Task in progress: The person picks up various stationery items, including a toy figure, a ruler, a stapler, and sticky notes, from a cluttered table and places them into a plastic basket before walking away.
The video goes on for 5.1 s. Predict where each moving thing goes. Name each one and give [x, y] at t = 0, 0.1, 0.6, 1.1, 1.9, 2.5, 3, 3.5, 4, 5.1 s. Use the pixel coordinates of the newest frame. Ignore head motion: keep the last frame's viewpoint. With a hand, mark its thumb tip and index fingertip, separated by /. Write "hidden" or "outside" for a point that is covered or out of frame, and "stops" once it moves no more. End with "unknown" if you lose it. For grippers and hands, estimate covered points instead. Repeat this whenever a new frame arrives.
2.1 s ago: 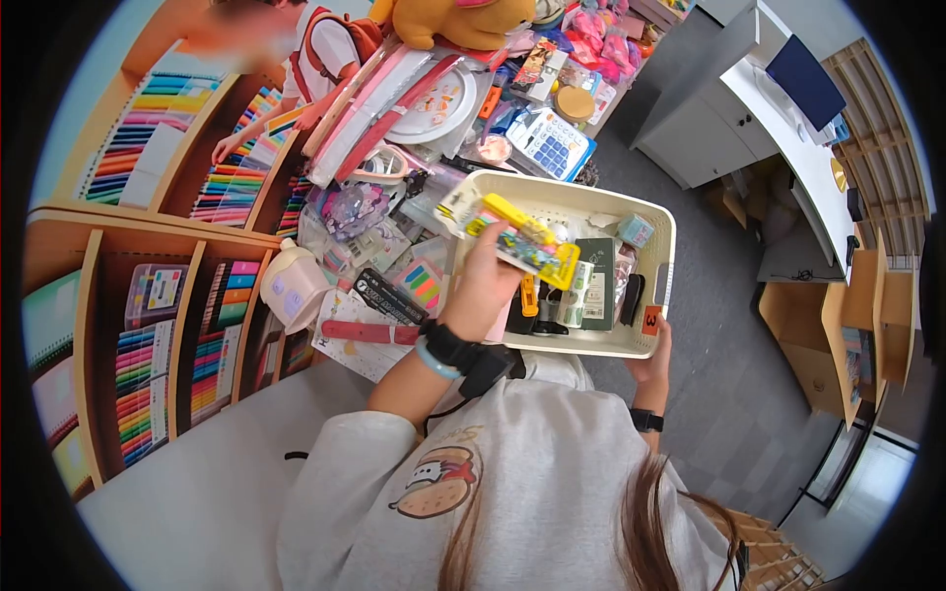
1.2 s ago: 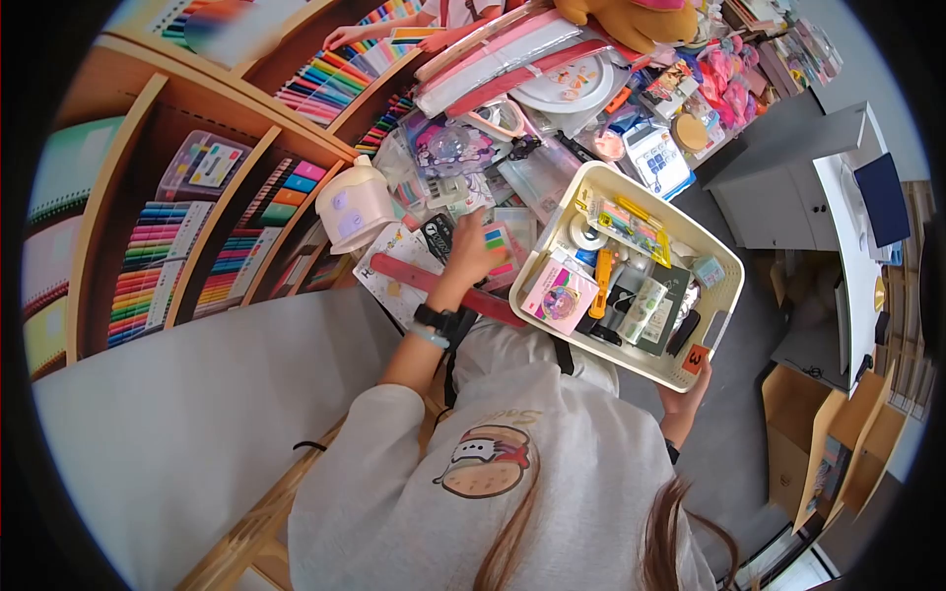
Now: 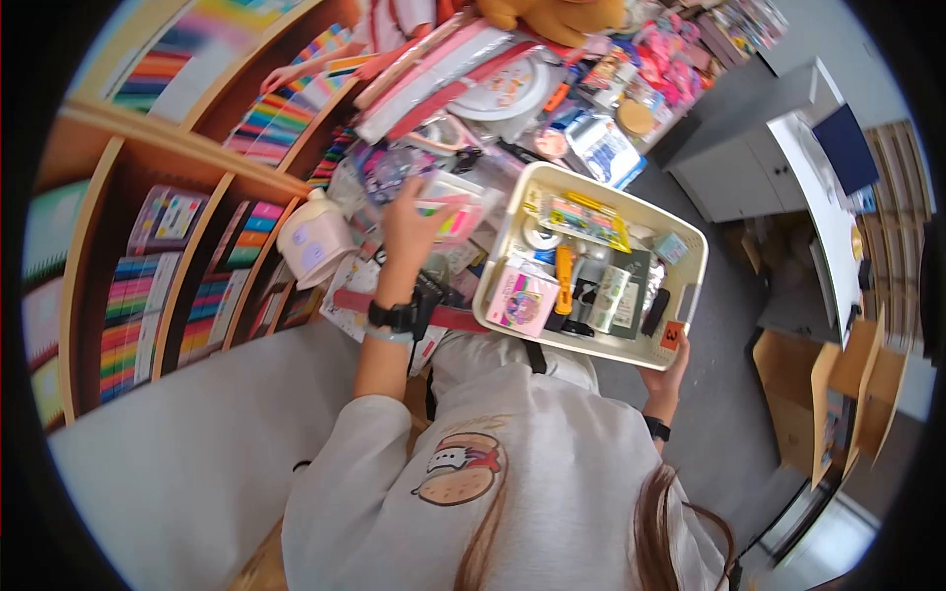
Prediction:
bunch of colorful sticky note packs: [452, 211] [449, 201] [596, 259] [652, 310] stops
long red ruler pack: [414, 315] [414, 315] [414, 315] [414, 315] [414, 315] [404, 312] [375, 333] [394, 321] [372, 315] [399, 288]
white Happy Birthday candle pack: [364, 303] [364, 303] [364, 303] [364, 303] [364, 303] [376, 311] [382, 309] [397, 296] stops
left hand: [461, 204]/[431, 188] [446, 188]/[419, 180] [590, 240]/[582, 220] [647, 309]/[660, 282] [409, 278]/[386, 264] [392, 296]/[342, 307] [344, 311]/[319, 331] [363, 302]/[352, 310] [339, 305]/[320, 311] [380, 189]/[350, 171]

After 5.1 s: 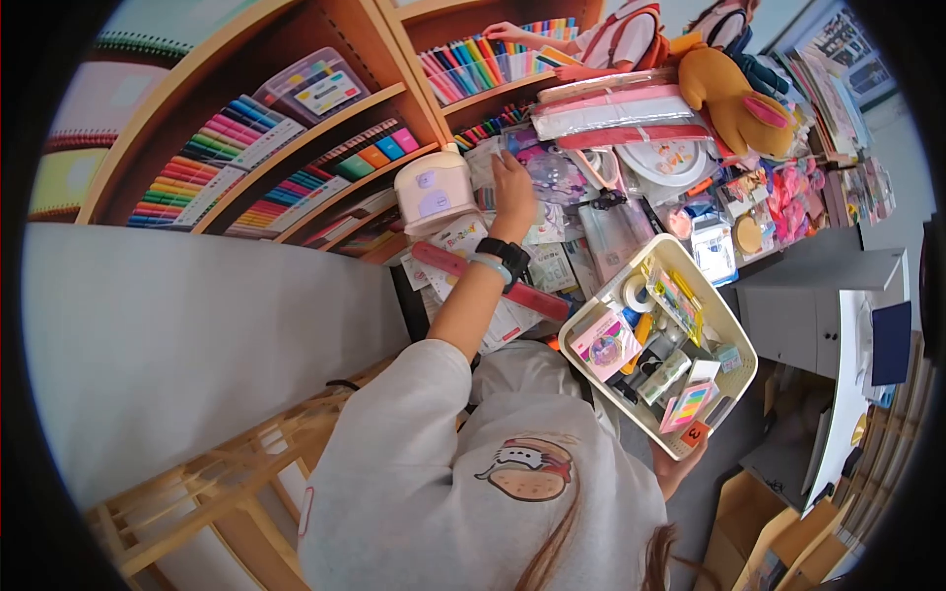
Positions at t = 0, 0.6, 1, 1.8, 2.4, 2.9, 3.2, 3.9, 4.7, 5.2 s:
cream plastic basket: [659, 344] [659, 344] [659, 344] [658, 344] [660, 343] [660, 343] [660, 341] [672, 343] [684, 347] [723, 409]
small white box: hidden hidden hidden hidden [388, 275] [418, 250] [406, 266] [676, 318] [669, 312] [669, 312]
left hand: [521, 182]/[504, 150] [398, 261]/[411, 260] [415, 256]/[429, 254] [411, 264]/[420, 259] [382, 299]/[387, 288] [408, 274]/[415, 262] [392, 290]/[400, 278] [668, 327]/[665, 296] [621, 325]/[605, 315] [693, 389]/[671, 379]
right hand: [707, 434]/[691, 414] [711, 433]/[694, 412] [712, 432]/[694, 413] [710, 433]/[692, 413] [710, 433]/[694, 412] [712, 432]/[695, 412] [714, 430]/[697, 411] [715, 421]/[699, 404] [703, 431]/[700, 412] [722, 499]/[723, 478]

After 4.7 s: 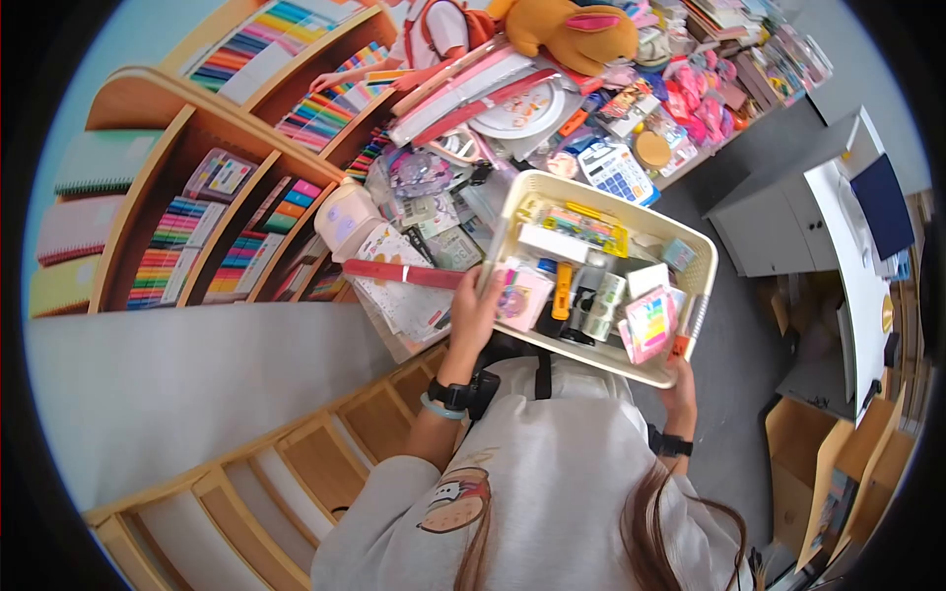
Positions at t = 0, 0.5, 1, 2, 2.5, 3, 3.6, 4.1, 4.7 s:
cream plastic basket: [599, 278] [673, 328] [597, 290] stops
small black clip: [480, 173] [480, 173] [480, 173] [480, 173] [482, 174] [484, 176] [562, 259] [571, 302] [571, 302]
translucent pink tube: hidden [506, 181] [506, 181] [506, 181] [506, 181] [506, 181] [506, 181] [501, 171] [476, 182]
left hand: [499, 273]/[492, 271] [602, 312]/[584, 312] [502, 281]/[491, 288] [533, 254]/[541, 222] [504, 189]/[510, 180] [481, 184]/[479, 174] [546, 238]/[543, 225] [513, 192]/[526, 169] [492, 194]/[480, 183]
right hand: [670, 362]/[664, 343] [722, 432]/[719, 408] [679, 365]/[668, 350] [692, 354]/[667, 340] [690, 361]/[667, 343] [687, 361]/[662, 345] stops

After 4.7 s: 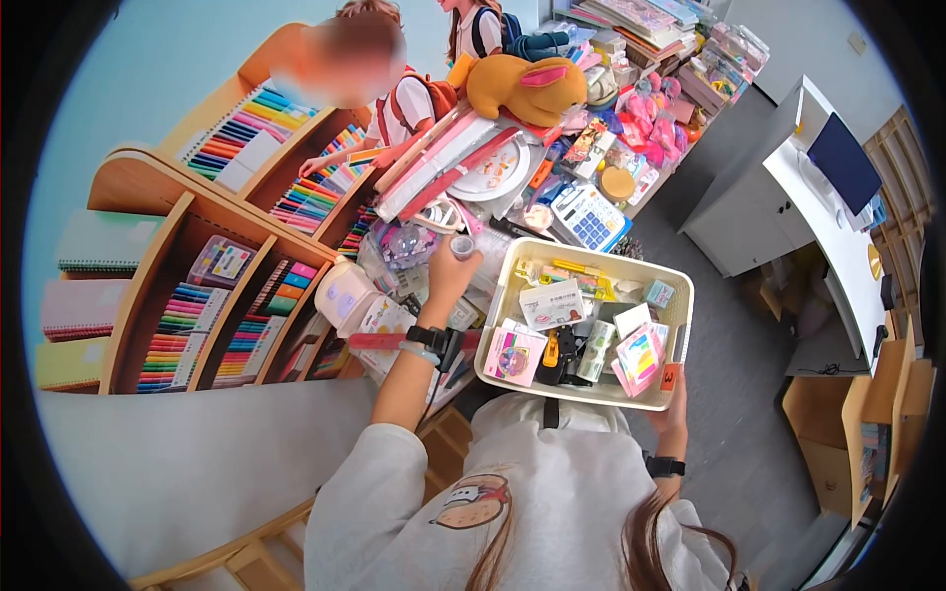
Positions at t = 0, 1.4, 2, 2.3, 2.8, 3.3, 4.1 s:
translucent pink tube: [463, 247] [649, 276] [639, 285] [616, 282] stops
translucent pale blue pouch: [477, 263] [477, 263] [477, 263] [477, 263] [483, 260] [465, 270] [556, 331]
left hand: [479, 256]/[467, 247] [645, 290]/[651, 263] [613, 292]/[615, 279] [494, 236]/[492, 235] [475, 267]/[477, 274] [441, 279]/[439, 278] [476, 296]/[472, 296]

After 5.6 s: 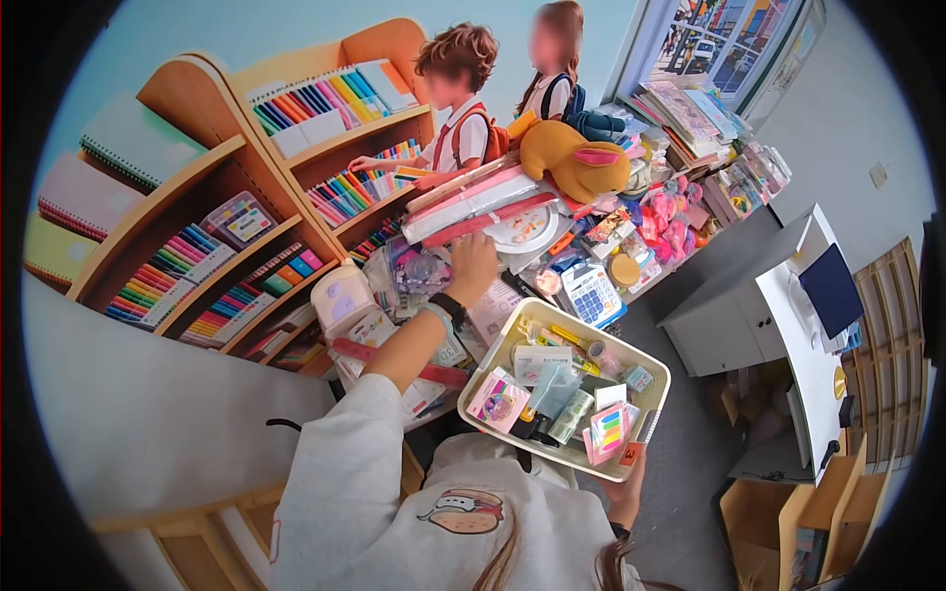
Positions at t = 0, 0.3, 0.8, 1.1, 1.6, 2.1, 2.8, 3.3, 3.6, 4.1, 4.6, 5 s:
cream plastic basket: [565, 389] [564, 390] [562, 390] [586, 405] [597, 426] [550, 390] [546, 395] [547, 395] [546, 395] [551, 390] stops
long black pen case: [522, 287] [522, 287] [522, 287] [522, 287] [522, 287] [522, 287] [530, 291] [536, 294] [540, 295] [553, 287] [601, 347] [593, 366]
round pink case: [548, 281] [548, 281] [548, 281] [548, 281] [548, 281] [548, 281] hidden hidden hidden hidden [557, 323] [520, 341]
left hand: [493, 252]/[485, 245] [501, 293]/[493, 292] [491, 359]/[480, 364] [531, 379]/[507, 382] [555, 410]/[529, 410] [484, 364]/[456, 363] [552, 295]/[566, 296] [548, 301]/[555, 290] [542, 306]/[552, 299] [563, 293]/[570, 275] [597, 339]/[589, 331] [549, 355]/[549, 339]
right hand: [646, 445]/[620, 431] [643, 449]/[618, 438] [623, 461]/[613, 451] [637, 485]/[633, 468] [643, 508]/[640, 490] [610, 454]/[602, 442] [619, 449]/[601, 442] [620, 448]/[605, 440] [619, 447]/[604, 438] [621, 441]/[611, 431] stops

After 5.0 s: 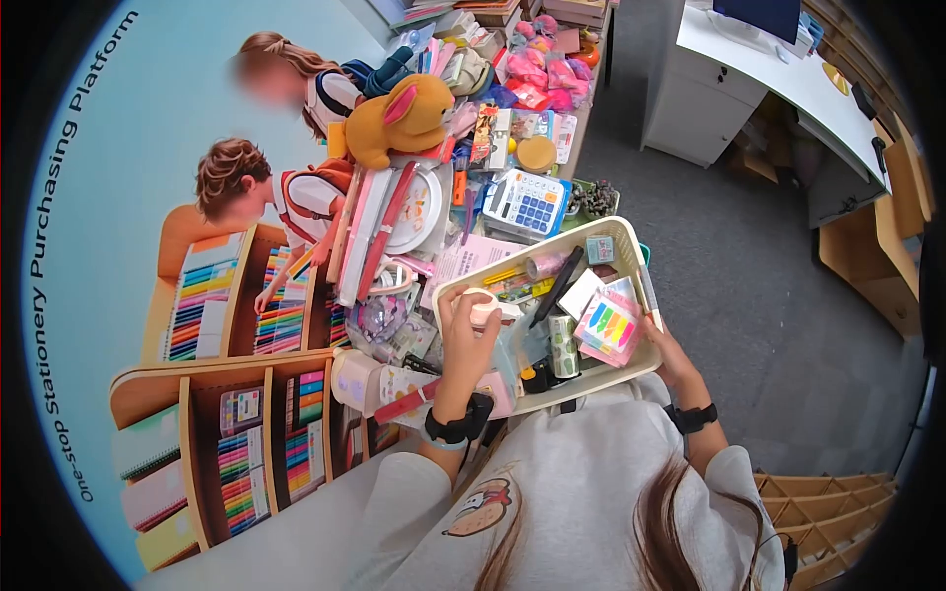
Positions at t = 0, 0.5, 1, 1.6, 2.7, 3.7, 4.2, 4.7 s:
round pink case: [482, 309] [542, 342] stops
purple pen and clear box: [469, 217] [472, 209] [475, 203] [461, 227] [518, 292] [517, 304] stops
left hand: [496, 314]/[484, 301] [493, 224]/[480, 215] [471, 222]/[477, 213] [460, 232]/[461, 226] [549, 313]/[522, 282] [481, 292]/[487, 281] [470, 195]/[462, 179] [465, 198]/[460, 192]

